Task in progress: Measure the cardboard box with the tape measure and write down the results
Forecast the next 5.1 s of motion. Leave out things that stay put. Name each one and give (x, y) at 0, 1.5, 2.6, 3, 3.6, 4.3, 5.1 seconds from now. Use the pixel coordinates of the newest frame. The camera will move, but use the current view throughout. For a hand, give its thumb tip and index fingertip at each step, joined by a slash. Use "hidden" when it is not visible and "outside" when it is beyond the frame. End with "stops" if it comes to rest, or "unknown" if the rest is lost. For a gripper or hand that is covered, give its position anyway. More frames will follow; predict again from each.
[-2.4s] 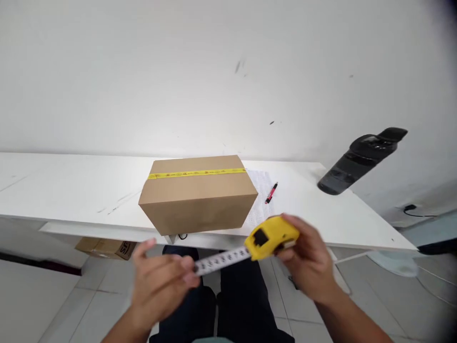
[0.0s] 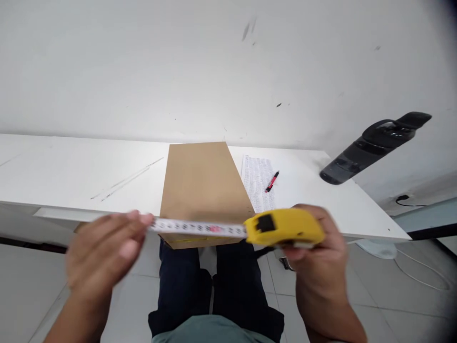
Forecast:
yellow tape measure: (283, 229) (269, 251) (258, 222) (244, 229) stops
red and black pen: (272, 181) (272, 181) (258, 174) (278, 189) (278, 182) stops
right hand: (282, 243)/(287, 211) (273, 273)/(272, 234) (268, 177)/(263, 176) (259, 181)/(259, 182) (259, 186)/(258, 187) stops

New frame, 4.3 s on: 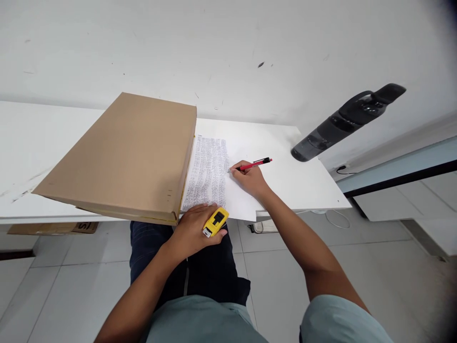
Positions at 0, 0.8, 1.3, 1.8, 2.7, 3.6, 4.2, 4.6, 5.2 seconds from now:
yellow tape measure: (216, 222) (216, 222) (216, 222) (216, 222) (199, 292) (235, 226) (208, 189) (200, 191) (201, 193)
red and black pen: (251, 165) (253, 164) (253, 165) (254, 166) (235, 172) (247, 184) stops
left hand: (221, 231)/(223, 210) (221, 233)/(222, 211) (221, 233)/(221, 211) (222, 233)/(223, 212) (223, 311)/(207, 261) (29, 233)/(13, 225) (28, 193)/(31, 176) (34, 205)/(42, 178) (38, 209)/(39, 183)
right hand: (232, 171)/(231, 173) (233, 172)/(232, 173) (234, 172)/(232, 173) (235, 172)/(233, 174) (234, 166)/(229, 153) (224, 251)/(238, 200) (200, 204)/(209, 167) (193, 206)/(201, 167) (193, 206)/(203, 169)

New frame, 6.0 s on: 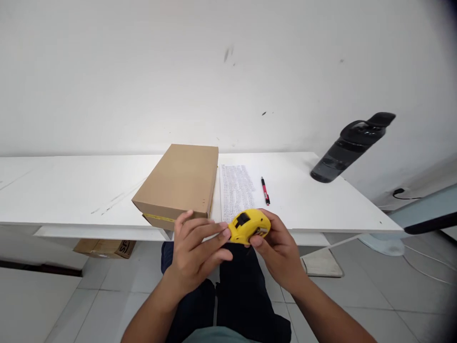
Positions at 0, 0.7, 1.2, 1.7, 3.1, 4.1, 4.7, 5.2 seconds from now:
cardboard box with yellow tape: (180, 185) (172, 195) (172, 192) (172, 192) (172, 192) (180, 196) (196, 191) (195, 192)
yellow tape measure: (249, 227) (276, 190) (224, 225) (245, 204) (228, 235) (220, 268) (192, 251) (220, 251)
left hand: (229, 254)/(230, 233) (140, 225)/(142, 212) (179, 264)/(171, 260) (99, 224)/(77, 221) (189, 261)/(183, 274) (138, 186)/(116, 163) (183, 143)/(177, 136) (208, 288)/(215, 293)
right hand: (249, 235)/(251, 214) (272, 193)/(279, 184) (229, 233)/(232, 207) (246, 213)/(250, 186) (234, 242)/(234, 213) (226, 288)/(213, 252) (193, 273)/(194, 240) (223, 284)/(223, 238)

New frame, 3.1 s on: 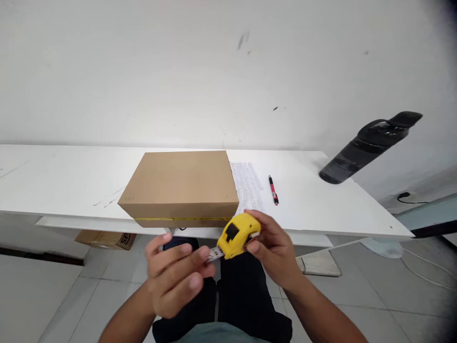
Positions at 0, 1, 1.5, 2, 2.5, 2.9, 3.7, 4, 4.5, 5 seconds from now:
cardboard box with yellow tape: (181, 188) (188, 193) (204, 187) (207, 189) (207, 189) (207, 189) (207, 189) (212, 181) (225, 183) (201, 177)
yellow tape measure: (239, 235) (231, 269) (200, 251) (233, 252) (263, 238) (280, 174) (256, 173) (269, 191) (260, 192) (219, 197)
left hand: (196, 261)/(191, 275) (143, 181)/(118, 154) (190, 135)/(183, 128) (219, 291)/(228, 298) unknown
right hand: (247, 243)/(247, 212) (236, 291)/(223, 253) (201, 273)/(202, 239) (237, 289)/(235, 239) (272, 251)/(266, 210) (287, 178)/(285, 159) (259, 178)/(258, 156) (274, 202)/(274, 175) (266, 203)/(267, 182) (224, 211)/(224, 189)

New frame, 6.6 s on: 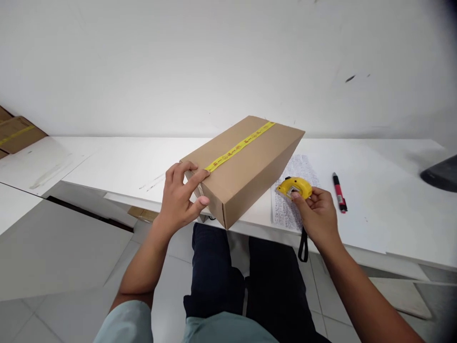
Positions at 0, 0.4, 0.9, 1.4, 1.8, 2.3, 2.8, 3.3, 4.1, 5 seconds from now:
cardboard box with yellow tape: (241, 169) (241, 169) (235, 164) (227, 146) stops
yellow tape measure: (295, 189) (292, 188) (270, 180) (272, 176) (267, 175) stops
red and black pen: (339, 192) (339, 192) (339, 192) (341, 184) (358, 178) (380, 170) (362, 173) (364, 173) (365, 174) (371, 169)
left hand: (209, 200)/(209, 173) (208, 206)/(201, 160) (237, 205)/(207, 179) (298, 220)/(300, 192) (295, 210)/(291, 199) (295, 209)/(289, 199) (295, 212)/(288, 199) (294, 213)/(289, 200) (287, 205)/(291, 202) (251, 202)/(260, 194)
right hand: (292, 192)/(303, 189) (286, 194)/(299, 189) (276, 192)/(271, 180) (338, 170)/(334, 164) (333, 165)/(332, 173) (335, 164)/(341, 180) (324, 170)/(334, 183) (325, 171)/(336, 183) (329, 170)/(342, 183) (333, 171)/(348, 182)

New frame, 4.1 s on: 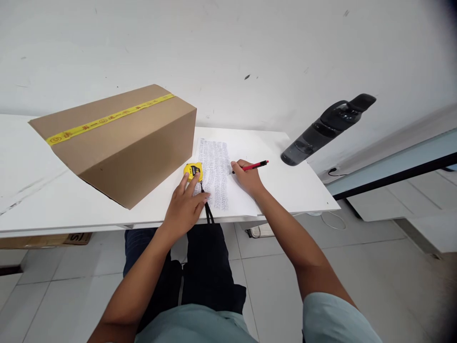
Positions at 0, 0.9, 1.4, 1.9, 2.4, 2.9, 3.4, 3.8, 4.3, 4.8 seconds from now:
cardboard box with yellow tape: (121, 143) (121, 143) (121, 143) (122, 156) (107, 199) stops
yellow tape measure: (193, 171) (193, 171) (193, 171) (193, 171) (192, 172) (213, 209) (247, 179) (232, 167) (225, 166) (211, 166)
red and black pen: (251, 167) (254, 163) (262, 169) (236, 157) (244, 164) stops
left hand: (205, 200)/(209, 196) (163, 211)/(169, 201) outside/(24, 144) (9, 174)/(51, 148) (4, 272)/(44, 212) (183, 298)/(178, 304) outside outside outside (53, 254)/(37, 193)
right hand: (233, 163)/(241, 173) (236, 163)/(245, 172) (243, 161)/(245, 169) (244, 165)/(246, 154) (186, 183)/(185, 171) (233, 240)/(205, 217) (247, 222)/(248, 184) (226, 187)/(237, 153) (216, 188)/(228, 148) (199, 192)/(211, 147)

